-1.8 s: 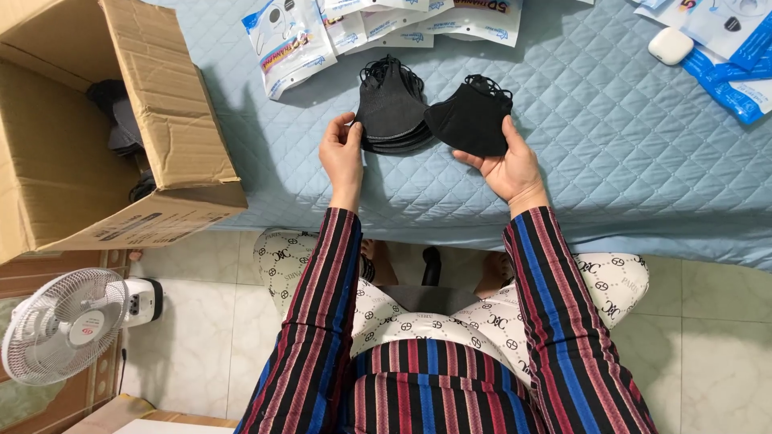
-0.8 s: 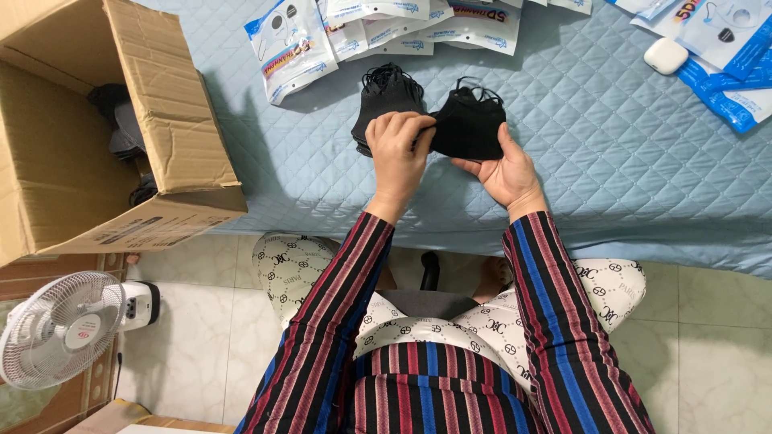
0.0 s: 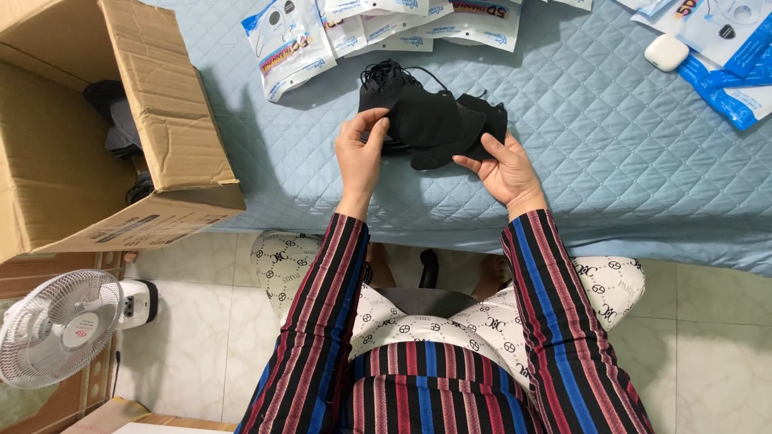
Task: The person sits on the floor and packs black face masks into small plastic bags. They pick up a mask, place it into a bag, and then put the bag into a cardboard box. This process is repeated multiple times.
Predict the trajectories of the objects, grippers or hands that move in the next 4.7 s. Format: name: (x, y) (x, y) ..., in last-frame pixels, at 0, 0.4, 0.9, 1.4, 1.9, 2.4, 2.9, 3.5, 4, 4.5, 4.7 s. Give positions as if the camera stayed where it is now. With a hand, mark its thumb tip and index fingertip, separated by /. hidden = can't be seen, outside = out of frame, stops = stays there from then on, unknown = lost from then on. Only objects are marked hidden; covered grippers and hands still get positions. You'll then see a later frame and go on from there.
stack of black face masks: (381, 89) (381, 89) (381, 89) (381, 89) (381, 89) (381, 89) (381, 89) (367, 134) (329, 161) (331, 181) (327, 188)
black face mask: (422, 116) (439, 120) (388, 104) (387, 105) hidden hidden hidden hidden hidden hidden hidden
black face mask: (449, 142) (449, 135) (449, 127) (452, 124) (394, 84) (386, 93) hidden hidden hidden hidden hidden
black face mask: (487, 123) (494, 123) (498, 116) (499, 114) (475, 121) (471, 128) (395, 108) hidden hidden hidden hidden
left hand: (386, 121)/(385, 111) (396, 121)/(395, 112) (355, 124)/(350, 117) (428, 150)/(417, 123) (362, 111)/(359, 94) (438, 122)/(423, 97) (373, 120)/(365, 105) (409, 135)/(381, 126) (407, 149)/(376, 101) (419, 147)/(372, 92) (422, 159)/(367, 92)
right hand: (485, 135)/(481, 117) (483, 139)/(483, 127) (488, 134)/(491, 126) (489, 129)/(491, 119) (497, 126)/(492, 114) (487, 130)/(483, 119) (489, 130)/(474, 113) (435, 134)/(445, 110) (414, 143)/(436, 124) (410, 155)/(432, 127) (423, 151)/(425, 135)

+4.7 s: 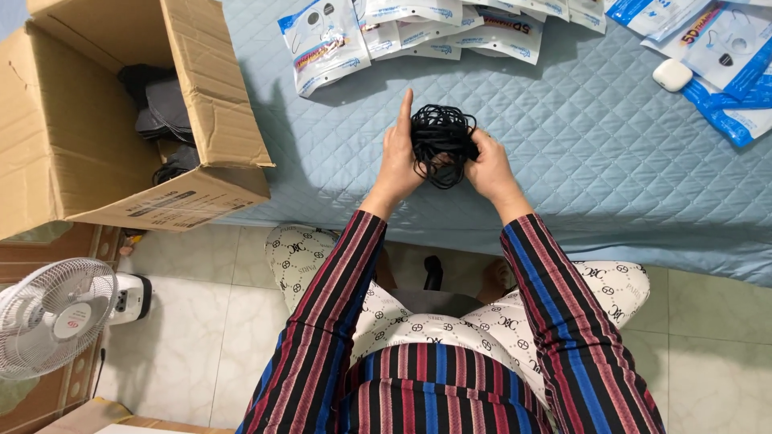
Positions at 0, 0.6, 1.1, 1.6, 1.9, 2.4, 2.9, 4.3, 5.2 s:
stack of black face masks: (443, 142) (454, 162) (475, 176) (446, 129) (464, 119) (462, 101) (456, 106) (445, 152) (481, 182)
white and blue plastic mask bag: (642, 13) (642, 13) (642, 13) (642, 13) (642, 13) outside (696, 4) (547, 119) (531, 137)
left hand: (455, 158)/(408, 91) (454, 162)/(449, 112) (460, 169)/(453, 141) (414, 127)/(400, 120) (412, 128)/(401, 119) (412, 135)/(400, 126) (414, 135)/(401, 125) (410, 140)/(395, 129) (442, 170)/(424, 148)
right hand: (450, 153)/(453, 138) (457, 157)/(459, 152) (454, 149)/(455, 125) (494, 147)/(511, 121) (491, 148)/(506, 122) (634, 35)/(648, 31) (698, 58)/(699, 44) (536, 141)/(565, 125) (493, 161)/(494, 144)

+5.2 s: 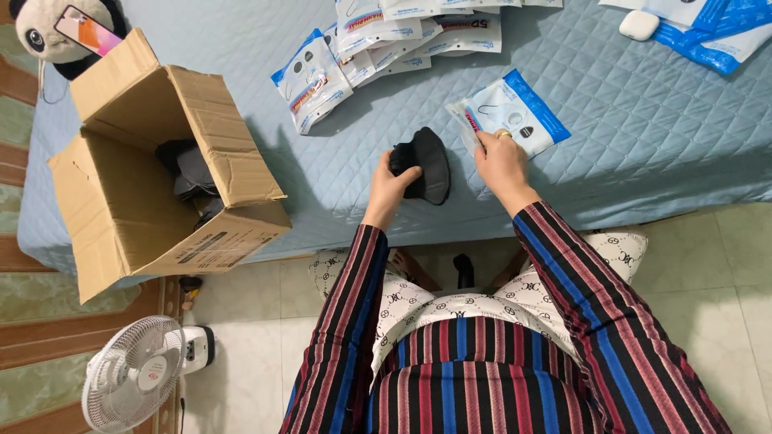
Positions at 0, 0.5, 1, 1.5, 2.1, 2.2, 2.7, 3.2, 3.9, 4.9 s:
stack of black face masks: (423, 165) (445, 174) (441, 173) (431, 167) (438, 177) (437, 177) hidden hidden hidden hidden
white and blue plastic mask bag: (509, 119) (505, 129) (485, 124) (477, 130) (481, 136) (478, 136) (459, 154) (453, 153) (418, 172) (305, 62)
left hand: (427, 168)/(409, 154) (444, 173)/(436, 158) (446, 166)/(421, 149) (433, 163)/(417, 151) (447, 179)/(441, 169) (446, 177)/(442, 167) (442, 171)/(441, 162) (434, 169)/(436, 162) (392, 182)/(395, 178) (376, 187)/(362, 167)
right hand: (480, 150)/(478, 135) (483, 149)/(481, 138) (470, 160)/(476, 160) (459, 170)/(468, 180) (457, 170)/(467, 181) (453, 173)/(463, 182) (429, 201)/(438, 200) (451, 173)/(449, 167) (416, 186)/(418, 182) (460, 131)/(462, 126)

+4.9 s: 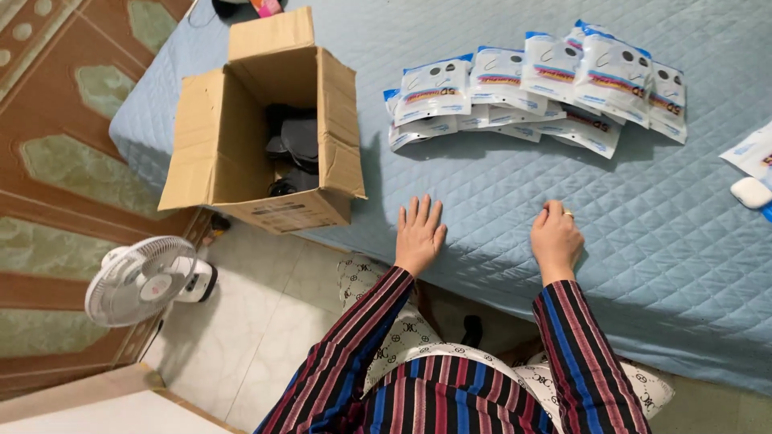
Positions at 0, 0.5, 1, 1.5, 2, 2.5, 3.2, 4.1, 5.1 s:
bundle of black face masks: (298, 140) (298, 140) (298, 140) (311, 138) (309, 132) (271, 92) (427, 220) (530, 235) (531, 240)
left hand: (444, 225)/(440, 202) (421, 269)/(430, 247) (293, 132)/(282, 128) (309, 140)/(286, 147) (313, 133)/(283, 131) (263, 101)/(256, 93) (404, 222)/(412, 207) (517, 238)/(525, 210) (525, 251)/(524, 231)
right hand: (544, 212)/(547, 208) (548, 217)/(552, 211) (532, 216)/(534, 201) (532, 214)/(532, 201) (531, 216)/(532, 202) (531, 216)/(531, 203) (521, 220)/(515, 226) (599, 228)/(567, 248) (580, 243)/(547, 231)

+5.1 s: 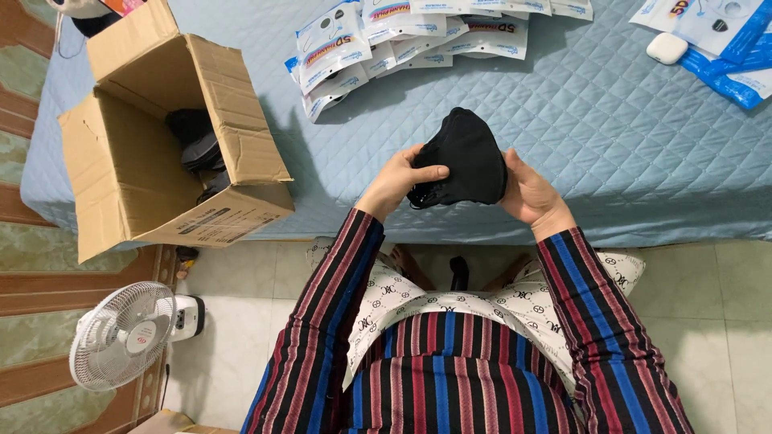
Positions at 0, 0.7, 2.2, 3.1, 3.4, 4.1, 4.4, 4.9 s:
bundle of black face masks: (461, 160) (466, 173) (478, 138) (491, 128) stops
black face mask: hidden hidden (457, 124) (399, 117) (404, 117) (404, 117) (404, 117) hidden
black face mask: hidden hidden hidden hidden hidden (462, 82) (427, 25) (395, 120)
left hand: (454, 173)/(451, 153) (470, 163)/(477, 105) (440, 155)/(433, 153) (381, 153)/(363, 140) (392, 162)/(371, 137) (440, 148)/(439, 131) (405, 126)/(404, 116) (386, 161)/(380, 149)
right hand: (506, 147)/(474, 147) (471, 186)/(453, 173) (489, 154)/(481, 131) (496, 148)/(492, 124) (491, 153)/(487, 128) (482, 156)/(480, 133) (485, 155)/(485, 136) (503, 137)/(487, 130)

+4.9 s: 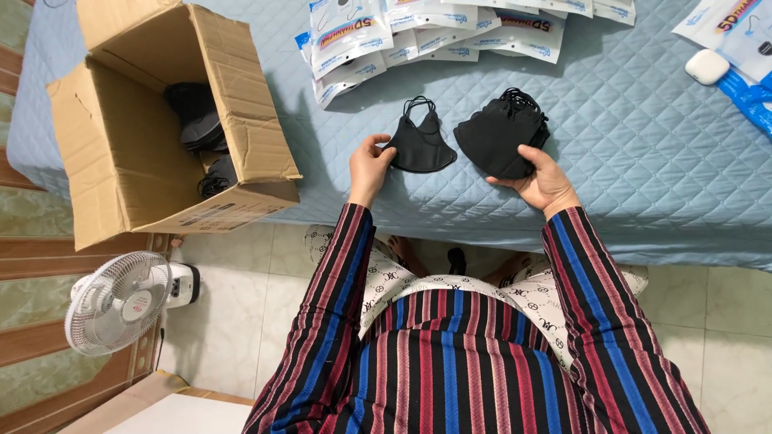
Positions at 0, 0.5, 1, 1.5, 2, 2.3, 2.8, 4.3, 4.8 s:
black face mask: hidden hidden (484, 143) (475, 128) (411, 158) (409, 153) (395, 90) (422, 157) hidden
black face mask: hidden hidden hidden hidden hidden hidden hidden (430, 118) (413, 139)
left hand: (394, 152)/(389, 139) (440, 141)/(434, 124) (464, 153)/(453, 130) (446, 129)/(442, 122) (382, 166)/(378, 163) (381, 156)/(378, 155) (368, 111)/(365, 106) (402, 133)/(397, 125) (388, 154)/(375, 140)
right hand: (521, 145)/(505, 133) (507, 156)/(498, 135) stops

